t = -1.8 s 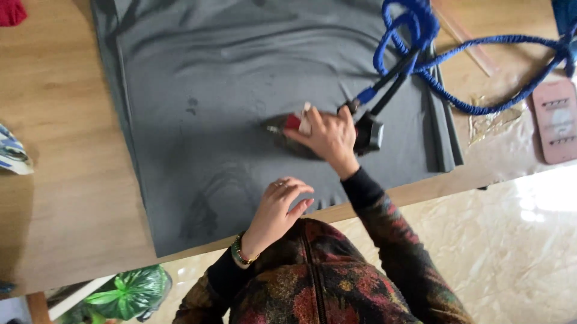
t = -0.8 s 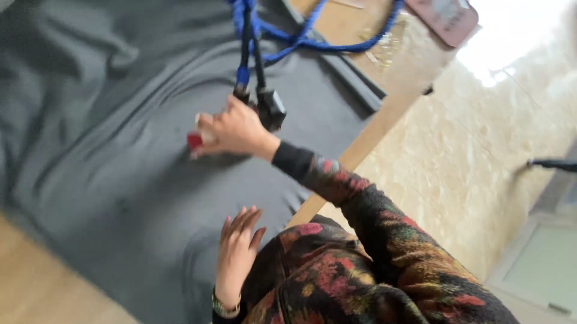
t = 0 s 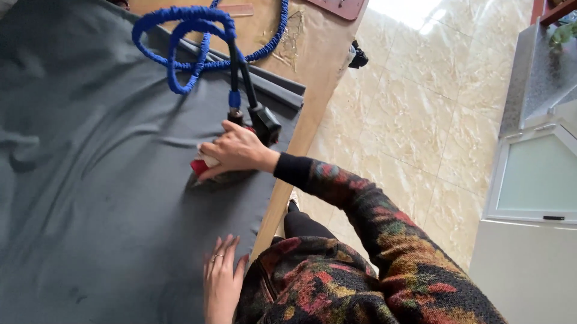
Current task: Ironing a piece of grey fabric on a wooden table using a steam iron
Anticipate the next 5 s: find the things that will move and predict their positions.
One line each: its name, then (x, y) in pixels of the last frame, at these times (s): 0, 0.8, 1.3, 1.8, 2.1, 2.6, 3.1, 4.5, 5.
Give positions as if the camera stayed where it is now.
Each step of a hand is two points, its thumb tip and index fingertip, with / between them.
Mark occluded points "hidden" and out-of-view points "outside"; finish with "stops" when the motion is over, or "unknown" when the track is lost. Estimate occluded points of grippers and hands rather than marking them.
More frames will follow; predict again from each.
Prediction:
steam iron with blue hose: (231, 157) (195, 111) (211, 111) (227, 112) (277, 126) (265, 112) hidden (192, 105) (181, 102)
left hand: (248, 257)/(239, 239) (258, 223)/(237, 209) (275, 212)/(245, 206) (291, 208)/(261, 205) (296, 217)/(268, 210) (308, 239)/(282, 232) (317, 249)/(291, 241) (290, 182)/(269, 163) (284, 178)/(265, 160)
right hand: (201, 180)/(208, 146) (161, 132)/(158, 102) unknown

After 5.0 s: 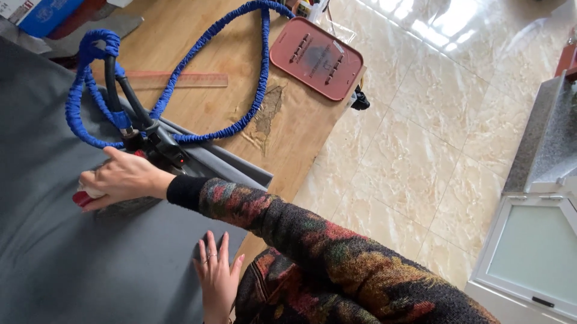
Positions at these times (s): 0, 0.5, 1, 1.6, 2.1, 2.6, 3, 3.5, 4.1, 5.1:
steam iron with blue hose: (132, 182) (131, 173) (150, 179) (150, 200) (156, 213) (161, 226) (166, 236) (132, 240) (76, 221) (97, 257)
left hand: (243, 259)/(226, 236) (240, 271)/(222, 254) (240, 275)/(220, 259) (232, 274)/(215, 259) (227, 286)/(206, 277) (232, 287)/(211, 278) (230, 286)/(211, 273) (230, 290)/(207, 281) (226, 306)/(201, 304) (220, 312)/(193, 309)
right hand: (80, 203)/(93, 172) (81, 195)/(98, 175) (116, 194)/(116, 167) (120, 223)/(127, 191) unknown

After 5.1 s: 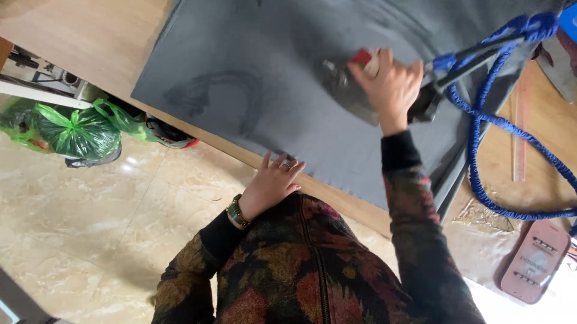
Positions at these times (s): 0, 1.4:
steam iron with blue hose: (379, 88) (351, 155)
left hand: (298, 187)/(302, 164) (298, 191)/(300, 181)
right hand: (349, 64)/(382, 60) (317, 147)/(345, 136)

